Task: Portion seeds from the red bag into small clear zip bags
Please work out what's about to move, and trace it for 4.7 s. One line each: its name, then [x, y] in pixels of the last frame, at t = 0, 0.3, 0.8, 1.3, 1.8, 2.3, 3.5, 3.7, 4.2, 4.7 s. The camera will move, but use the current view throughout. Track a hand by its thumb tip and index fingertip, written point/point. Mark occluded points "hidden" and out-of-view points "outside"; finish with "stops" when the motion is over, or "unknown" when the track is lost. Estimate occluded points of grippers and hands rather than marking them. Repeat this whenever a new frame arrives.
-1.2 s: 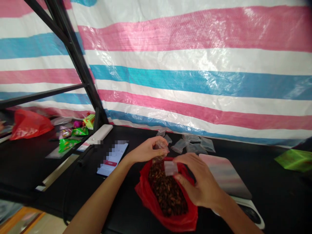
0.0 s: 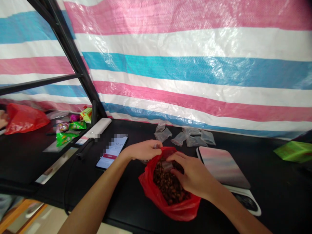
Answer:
small clear plastic cup: [167, 166] [165, 167] [169, 157] [172, 149] [174, 148] [183, 138] [197, 140] [196, 140] [194, 141] [193, 140]
small clear zip bag: [148, 159] [149, 157] [161, 137] [167, 150] [168, 151] [162, 143] hidden hidden [164, 159] [162, 160]
left hand: [163, 153]/[162, 155] [163, 148]/[163, 151] [169, 141]/[169, 134] [180, 155]/[181, 139] [179, 156]/[180, 138] [169, 136]/[166, 128] [157, 153]/[178, 149] [159, 154]/[178, 150] [160, 156]/[179, 152] [160, 156]/[178, 155]
right hand: [176, 169]/[167, 163] [172, 172]/[167, 165] [175, 161]/[173, 157] [181, 153]/[172, 146] [179, 152]/[175, 145] [189, 144]/[184, 133] [201, 148]/[199, 135] [201, 148]/[199, 135] [199, 149]/[196, 135] [198, 149]/[195, 135]

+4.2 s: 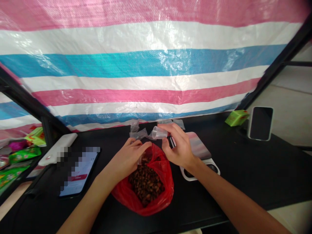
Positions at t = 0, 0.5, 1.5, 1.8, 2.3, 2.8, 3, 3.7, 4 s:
small clear plastic cup: [159, 133] [158, 132] [160, 141] [159, 142] [160, 142] [159, 143] [158, 144] [155, 145] [155, 145]
small clear zip bag: [142, 158] [141, 159] [142, 156] [133, 148] [127, 151] [139, 147] [142, 149] [190, 144] [192, 145]
left hand: [135, 156]/[152, 146] [135, 157]/[152, 150] [137, 160]/[155, 144] [143, 148]/[142, 129] [131, 140]/[133, 121] [145, 146]/[140, 122] [144, 151]/[138, 122] [124, 131]/[124, 123] [128, 133]/[129, 126]
right hand: [164, 139]/[157, 127] [164, 139]/[157, 127] [164, 144]/[158, 142] [160, 145]/[155, 141] [161, 146]/[160, 146] [142, 160]/[142, 143] [142, 155]/[140, 147] [199, 140]/[196, 137] [224, 136]/[216, 139]

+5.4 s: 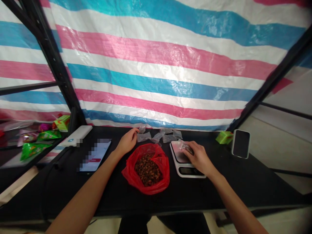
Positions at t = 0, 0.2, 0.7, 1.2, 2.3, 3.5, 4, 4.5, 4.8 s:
small clear zip bag: [186, 149] [170, 149] [155, 159] [157, 159] [160, 159] [187, 153] [187, 153] [187, 150] [163, 155]
left hand: [136, 134]/[140, 132] [136, 134]/[140, 132] [137, 137]/[142, 134] [138, 137]/[143, 135] [138, 138]/[143, 136] [141, 138]/[145, 139] [138, 135]/[143, 132] stops
right hand: [181, 150]/[180, 144] [170, 154]/[167, 145] [155, 161]/[148, 153] [156, 161]/[148, 154] [158, 160]/[153, 152] [195, 147]/[195, 143] [197, 147]/[195, 144] [183, 151]/[183, 147] [163, 157]/[160, 152]

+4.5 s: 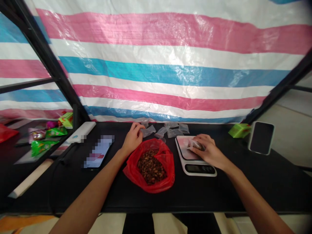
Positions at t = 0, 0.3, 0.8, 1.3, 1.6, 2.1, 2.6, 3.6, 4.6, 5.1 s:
small clear zip bag: [196, 146] [167, 152] [159, 155] [180, 146] [190, 147] [190, 147] [190, 147] [190, 143] [156, 140] [151, 140]
left hand: [141, 131]/[146, 129] [139, 131]/[145, 128] [140, 132]/[146, 129] [140, 132]/[145, 129] [140, 132]/[145, 128] [138, 131]/[143, 127] [137, 130]/[142, 126] [141, 133]/[147, 129] [156, 139]/[154, 143] [150, 131]/[149, 137]
right hand: [191, 147]/[191, 143] [167, 155]/[165, 150] [160, 157]/[151, 150] [175, 147]/[173, 137] [189, 146]/[190, 130] [223, 144]/[225, 139] [220, 146]/[220, 141] [188, 145]/[186, 139] [160, 134]/[159, 132] [160, 134]/[160, 137]

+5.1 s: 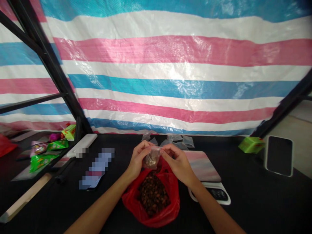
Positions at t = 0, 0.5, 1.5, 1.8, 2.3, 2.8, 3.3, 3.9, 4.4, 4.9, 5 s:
small clear zip bag: [153, 157] [158, 153] [161, 153] [161, 157] [163, 160] [158, 157] [152, 154] [138, 145] hidden hidden hidden
left hand: [151, 147]/[150, 153] [156, 146]/[155, 149] [162, 152]/[161, 150] [163, 155]/[162, 156] [162, 155]/[163, 158] [157, 151]/[158, 153] [146, 145]/[147, 149] [139, 145]/[142, 143] [146, 150]/[148, 146] [149, 146]/[152, 145] [150, 146]/[153, 144]
right hand: [161, 150]/[161, 153] [163, 149]/[163, 151] [164, 148]/[163, 149] [163, 150]/[162, 152] [164, 149]/[163, 154] [162, 152]/[163, 157] [164, 150]/[162, 150] [170, 152]/[165, 150] [172, 153]/[164, 150] [168, 151]/[162, 151] [165, 152]/[160, 148]

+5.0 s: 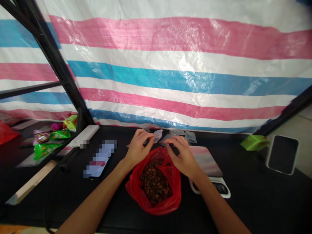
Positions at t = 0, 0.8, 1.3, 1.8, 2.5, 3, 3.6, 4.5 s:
small clear plastic cup: hidden hidden hidden [169, 149] [162, 161] [174, 180] [163, 182] [159, 184]
small clear zip bag: [157, 136] [164, 138] [156, 143] [145, 137] outside outside outside outside
left hand: [154, 140]/[157, 138] [154, 139]/[158, 134] [156, 136]/[159, 134] [146, 134]/[147, 134] outside/[151, 216] [159, 227]/[161, 203] [158, 208]/[158, 189] [156, 201]/[155, 187]
right hand: [169, 146]/[164, 143] [168, 146]/[167, 144] [162, 153]/[162, 155] [168, 150]/[166, 144] [164, 167]/[157, 151] [185, 188]/[171, 178] [168, 187]/[161, 180] [161, 185]/[156, 179]

